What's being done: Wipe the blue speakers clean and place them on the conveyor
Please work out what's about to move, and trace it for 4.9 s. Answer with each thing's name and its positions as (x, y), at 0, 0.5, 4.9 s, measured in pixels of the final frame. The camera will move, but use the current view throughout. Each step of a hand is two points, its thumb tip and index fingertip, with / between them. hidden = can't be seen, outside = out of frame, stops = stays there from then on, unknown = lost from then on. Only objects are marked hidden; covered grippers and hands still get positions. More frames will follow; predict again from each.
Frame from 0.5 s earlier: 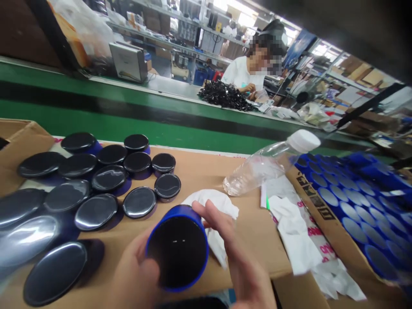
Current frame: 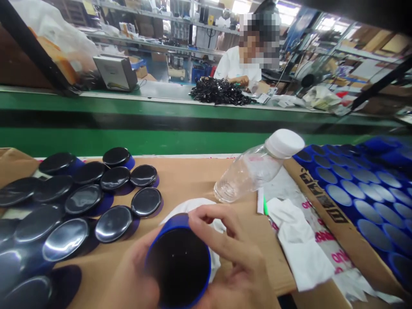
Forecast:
blue speaker with black top: (178, 260) (165, 149) (120, 148)
right hand: outside/(191, 219) (208, 220)/(192, 223) unknown

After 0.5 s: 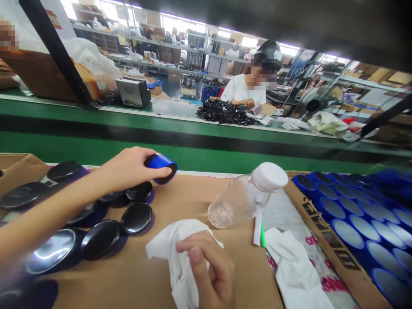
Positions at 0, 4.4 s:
blue speaker with black top: (161, 167) (119, 165)

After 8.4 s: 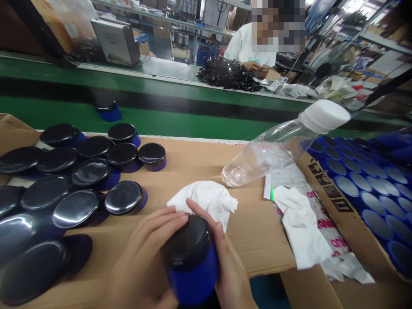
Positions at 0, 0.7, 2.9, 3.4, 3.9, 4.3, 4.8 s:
blue speaker with black top: (190, 259) (169, 262) hidden (172, 245) (175, 246) (175, 251) (175, 250)
clear plastic bottle with white cap: (279, 148) (279, 148) (252, 277) (318, 192) (278, 133) stops
white wiping cloth: (207, 199) (207, 199) (207, 199) (207, 199) (207, 199) (205, 207) (183, 207)
left hand: (178, 260)/(189, 222) (182, 262)/(168, 226) unknown
right hand: (216, 221)/(184, 205) (196, 284)/(202, 202) (289, 293)/(245, 288) (325, 203)/(319, 160) (285, 183)/(305, 162) (226, 216)/(227, 221) (189, 223)/(186, 231)

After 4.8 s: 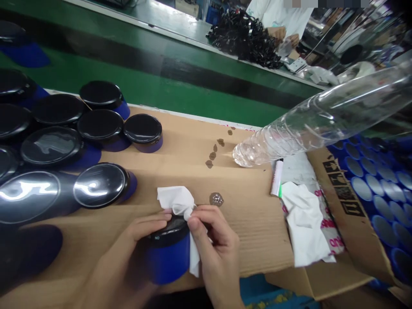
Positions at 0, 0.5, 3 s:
blue speaker with black top: (167, 250) (162, 257) (153, 271)
left hand: (158, 253)/(167, 226) (170, 259)/(159, 220) (158, 255)/(176, 235)

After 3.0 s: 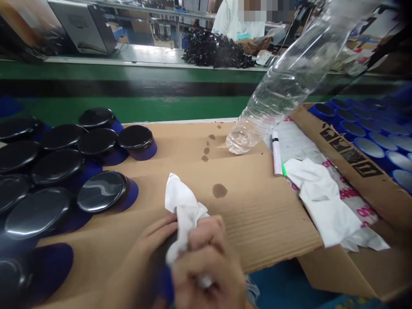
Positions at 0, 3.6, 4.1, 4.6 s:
blue speaker with black top: (165, 270) (166, 226) (164, 252) (145, 236)
white wiping cloth: hidden (224, 222) (281, 237) (172, 196)
left hand: (168, 256)/(183, 230) (127, 179)/(169, 184) (82, 195)/(156, 189) (113, 184)/(157, 180)

